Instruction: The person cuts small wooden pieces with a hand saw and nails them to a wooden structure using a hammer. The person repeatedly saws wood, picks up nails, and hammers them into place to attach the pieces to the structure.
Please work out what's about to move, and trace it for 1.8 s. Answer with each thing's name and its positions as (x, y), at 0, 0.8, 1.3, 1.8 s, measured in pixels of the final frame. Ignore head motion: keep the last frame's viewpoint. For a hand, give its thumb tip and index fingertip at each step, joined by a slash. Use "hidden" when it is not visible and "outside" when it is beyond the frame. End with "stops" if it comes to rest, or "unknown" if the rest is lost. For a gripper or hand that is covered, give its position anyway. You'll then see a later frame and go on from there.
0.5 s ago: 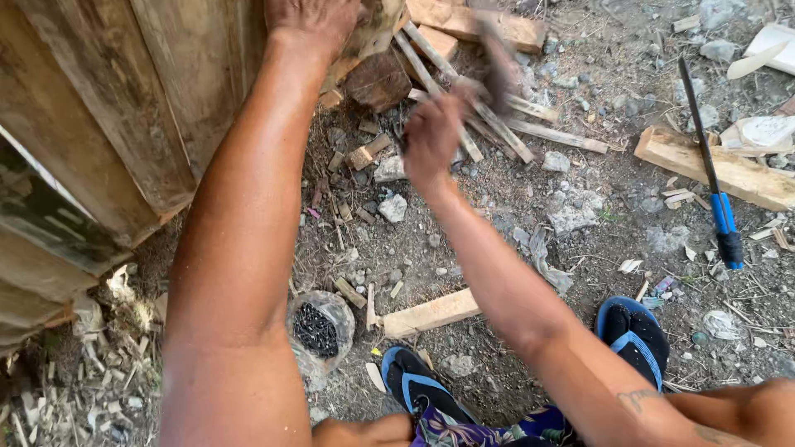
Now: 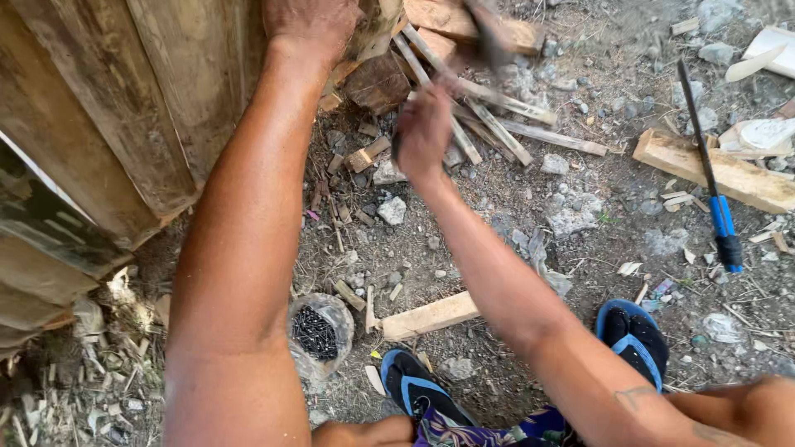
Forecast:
claw hammer with black grip: (462, 62) (629, 118) (600, 160) (600, 160)
right hand: (438, 88)/(419, 96) (612, 151)/(629, 126) (392, 275)/(395, 275) (326, 355)/(346, 329)

